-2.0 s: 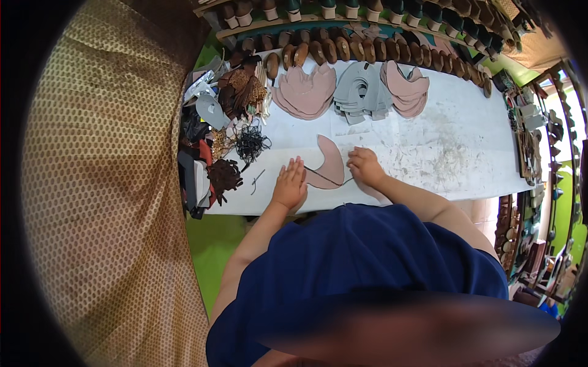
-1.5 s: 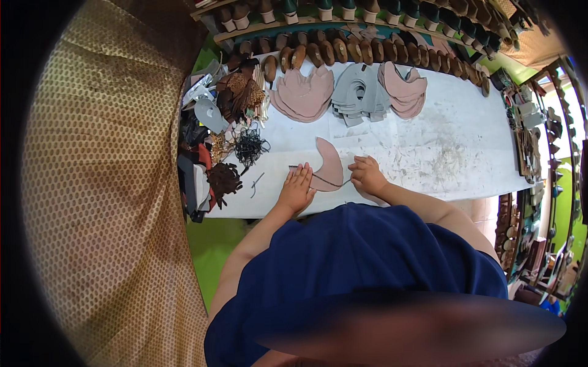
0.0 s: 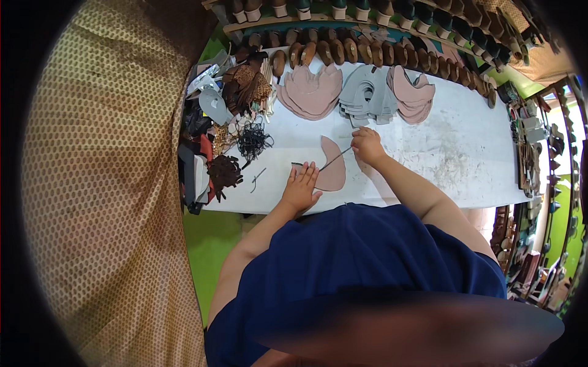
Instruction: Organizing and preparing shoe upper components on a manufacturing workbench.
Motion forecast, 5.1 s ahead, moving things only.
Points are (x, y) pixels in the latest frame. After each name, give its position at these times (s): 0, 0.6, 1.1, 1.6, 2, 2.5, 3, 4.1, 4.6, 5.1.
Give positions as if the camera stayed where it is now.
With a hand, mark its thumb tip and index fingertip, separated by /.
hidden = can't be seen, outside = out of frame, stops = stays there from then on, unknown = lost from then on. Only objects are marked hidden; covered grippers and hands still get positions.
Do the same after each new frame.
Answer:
pink curved shoe upper piece: (333, 179) (331, 180) (324, 190) (324, 190) (325, 190) (325, 190) hidden (327, 194) stops
left hand: (318, 190)/(319, 170) (316, 189)/(320, 183) (312, 192)/(314, 177) unknown
right hand: (355, 149)/(353, 148) (343, 178)/(341, 174) (348, 174)/(345, 171) (352, 171)/(349, 167) (352, 164)/(352, 164) (351, 164)/(351, 162) (346, 156)/(347, 155) (335, 148)/(330, 134) (340, 152)/(338, 146) (342, 150)/(344, 143)

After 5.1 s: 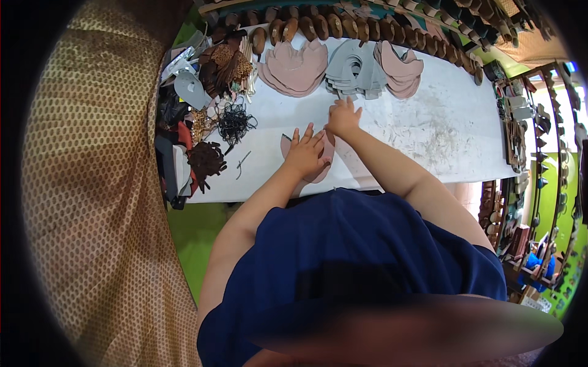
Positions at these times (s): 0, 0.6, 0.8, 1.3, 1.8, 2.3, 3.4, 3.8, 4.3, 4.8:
pink curved shoe upper piece: (314, 174) (310, 167) (310, 166) (313, 162) (312, 164) (311, 165) (306, 163) stops
left hand: (327, 160)/(323, 137) (249, 182)/(236, 160) (248, 185)/(234, 162) (246, 178)/(239, 158) (248, 177)/(240, 159) unknown
right hand: (329, 127)/(331, 121) (324, 146)/(320, 123) (322, 150)/(318, 127) (319, 164)/(318, 139) (308, 171)/(309, 145) (299, 172)/(301, 143) (288, 155)/(291, 126) (313, 157)/(320, 129) (314, 149)/(322, 123) (320, 183)/(307, 168)

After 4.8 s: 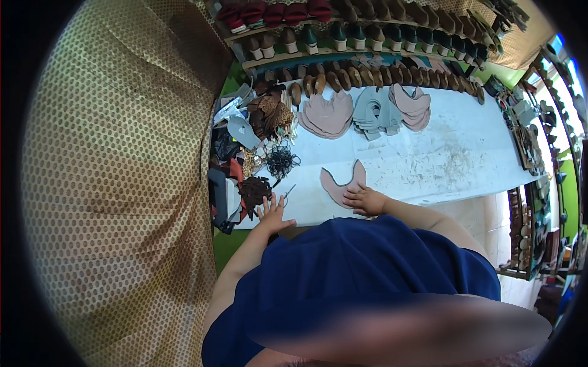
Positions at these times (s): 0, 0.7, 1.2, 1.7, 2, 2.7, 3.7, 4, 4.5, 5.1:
pink curved shoe upper piece: (345, 195) (395, 127) (411, 110) stops
pink curved shoe upper piece: (328, 117) (328, 117) (328, 117) (327, 121) (324, 114) (335, 79) (333, 147) (351, 172) (353, 177) (361, 183)
left hand: (296, 224)/(281, 197) (314, 192)/(302, 173) (324, 184)/(305, 168) (326, 188)/(308, 172) (325, 189)/(309, 174) (325, 187)/(309, 172) (326, 194)/(314, 175) (314, 206)/(305, 185) (313, 206)/(306, 186) (280, 197)/(278, 191)
right hand: (356, 214)/(344, 201) (407, 124)/(398, 117) (406, 110)/(400, 102) (339, 139)/(334, 137) (334, 125)/(331, 121) (333, 74)/(329, 68) (350, 150)/(344, 148) (371, 181)/(365, 174) (370, 188)/(366, 184) (376, 192)/(378, 171)

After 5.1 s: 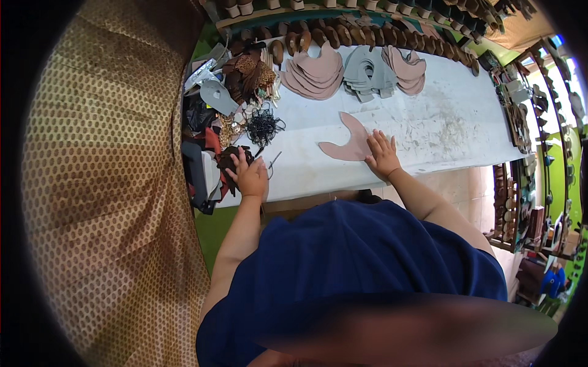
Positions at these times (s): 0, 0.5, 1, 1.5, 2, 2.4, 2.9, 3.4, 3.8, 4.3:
thin black reinforcement tape strip: hidden hidden (257, 140) (255, 124) (342, 132) (364, 136) (366, 137) (372, 130) (369, 135) (380, 137)
left hand: (263, 166)/(261, 159) (274, 151)/(271, 140) (254, 139)/(252, 139) (253, 114)/(249, 112) (338, 132)/(335, 126) (354, 132)/(351, 127) (356, 128)/(347, 125) (364, 126)/(359, 123) (365, 134)/(361, 131) (363, 139)/(355, 127)

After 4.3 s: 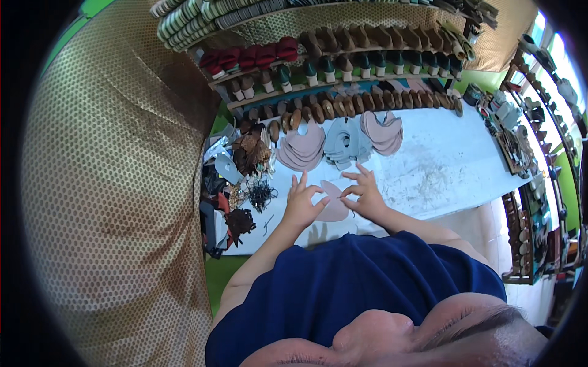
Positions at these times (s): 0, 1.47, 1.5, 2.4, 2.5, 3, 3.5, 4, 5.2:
left hand: (327, 202)/(321, 193) (302, 228)/(301, 211) (302, 228)/(302, 211) (303, 228)/(306, 211) (303, 228)/(306, 211) (302, 228)/(304, 211) (308, 227)/(303, 207) (318, 230)/(309, 209) (321, 228)/(309, 208)
right hand: (344, 202)/(346, 199) (312, 212)/(312, 212) (312, 213)/(312, 212) (310, 213)/(310, 211) (310, 213)/(310, 211) (358, 197)/(362, 184) (366, 193)/(368, 183) (362, 197)/(361, 194) (361, 202)/(361, 199)

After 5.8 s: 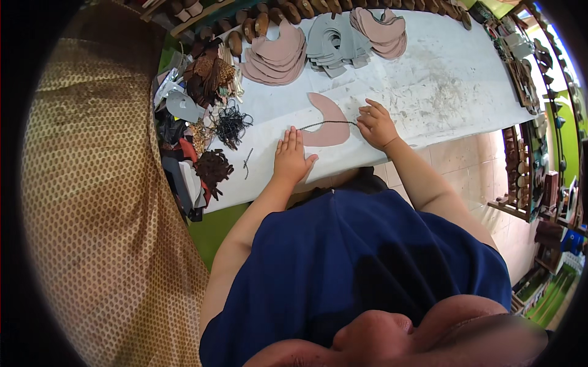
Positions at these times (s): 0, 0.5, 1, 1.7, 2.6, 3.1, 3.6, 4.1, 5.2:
thin black reinforcement tape strip: (328, 121) (328, 121) (329, 128) (331, 124) (328, 124) (327, 134) (321, 146) (326, 136) (329, 137)
right hand: (362, 124)/(361, 120) (365, 123)/(362, 119) (365, 130)/(363, 127) (365, 118)/(365, 117) (360, 122)/(360, 121) (360, 139)/(363, 140) (347, 163)/(349, 162) (360, 146)/(360, 143) (360, 145)/(360, 141)

